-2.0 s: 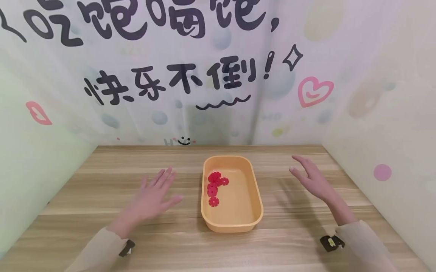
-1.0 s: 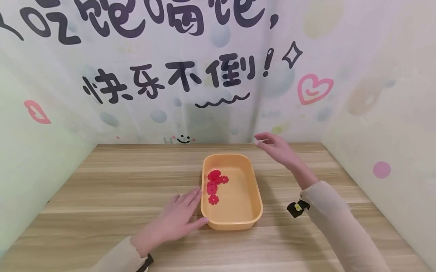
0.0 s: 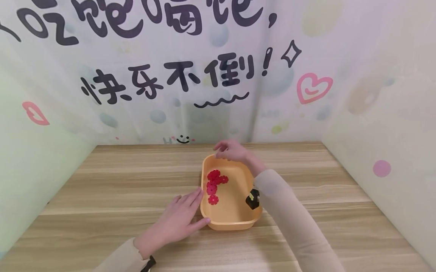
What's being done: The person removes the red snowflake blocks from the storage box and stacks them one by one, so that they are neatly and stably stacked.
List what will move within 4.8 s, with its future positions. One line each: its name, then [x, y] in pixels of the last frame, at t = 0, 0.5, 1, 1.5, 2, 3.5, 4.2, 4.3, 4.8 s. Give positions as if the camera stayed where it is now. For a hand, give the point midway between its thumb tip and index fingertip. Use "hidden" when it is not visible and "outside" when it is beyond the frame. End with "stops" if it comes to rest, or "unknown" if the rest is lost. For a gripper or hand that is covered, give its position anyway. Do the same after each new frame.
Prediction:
red snowflake block: [214, 175] [214, 175] [213, 175] [213, 175] [212, 174] [222, 162] [242, 168] [245, 168] [261, 170]
right hand: [214, 153] [213, 168] [212, 176] [211, 176] [211, 177] [222, 164] [242, 170] [245, 170] [261, 172]

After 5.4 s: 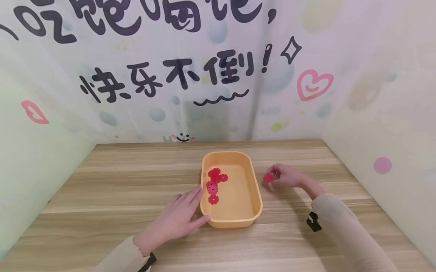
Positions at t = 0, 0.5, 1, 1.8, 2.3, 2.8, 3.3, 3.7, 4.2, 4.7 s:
right hand: [268, 180] [268, 185] [268, 185] [254, 158] [235, 154] [217, 159] [211, 167] [211, 170] [211, 172] [211, 176]

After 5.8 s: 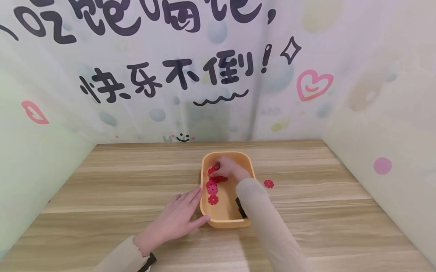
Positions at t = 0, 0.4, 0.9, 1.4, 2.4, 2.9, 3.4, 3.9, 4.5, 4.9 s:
red snowflake block: [212, 171] [216, 165] [216, 158] [220, 156] [259, 164] [268, 175] [270, 182] stops
right hand: [211, 173] [215, 167] [215, 160] [220, 158] [258, 166] [266, 178] [269, 184] stops

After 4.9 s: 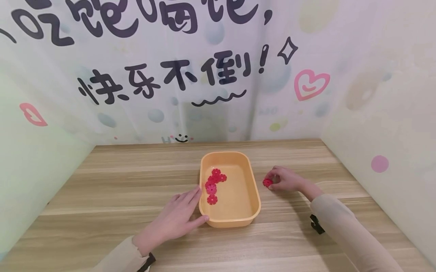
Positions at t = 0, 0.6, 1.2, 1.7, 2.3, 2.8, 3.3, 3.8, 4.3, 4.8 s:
red snowflake block: hidden hidden [216, 178] [216, 178] [216, 178] [216, 178] [214, 177] [214, 178] [214, 176] [215, 165]
right hand: [267, 184] [266, 184] [264, 170] [240, 149] [214, 162] [213, 174] [212, 180] [212, 181] [213, 178] [216, 166]

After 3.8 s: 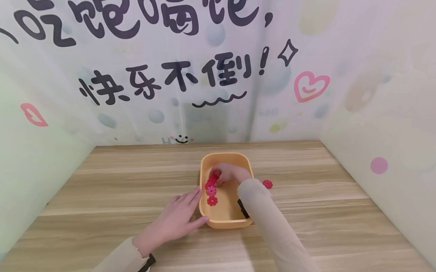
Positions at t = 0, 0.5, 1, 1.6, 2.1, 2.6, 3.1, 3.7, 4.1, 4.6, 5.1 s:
red snowflake block: [214, 178] [214, 177] [215, 166] [228, 160] [239, 164] [254, 164] [265, 173] [268, 182] stops
right hand: [212, 181] [213, 179] [216, 167] [227, 162] [240, 165] [254, 166] [266, 174] [269, 184] stops

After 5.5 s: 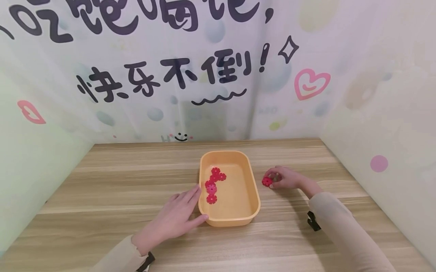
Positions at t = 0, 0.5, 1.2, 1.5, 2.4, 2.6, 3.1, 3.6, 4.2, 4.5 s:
right hand: [267, 182] [267, 183] [267, 182] [269, 175] [225, 152] [217, 158] [215, 174] [214, 176] stops

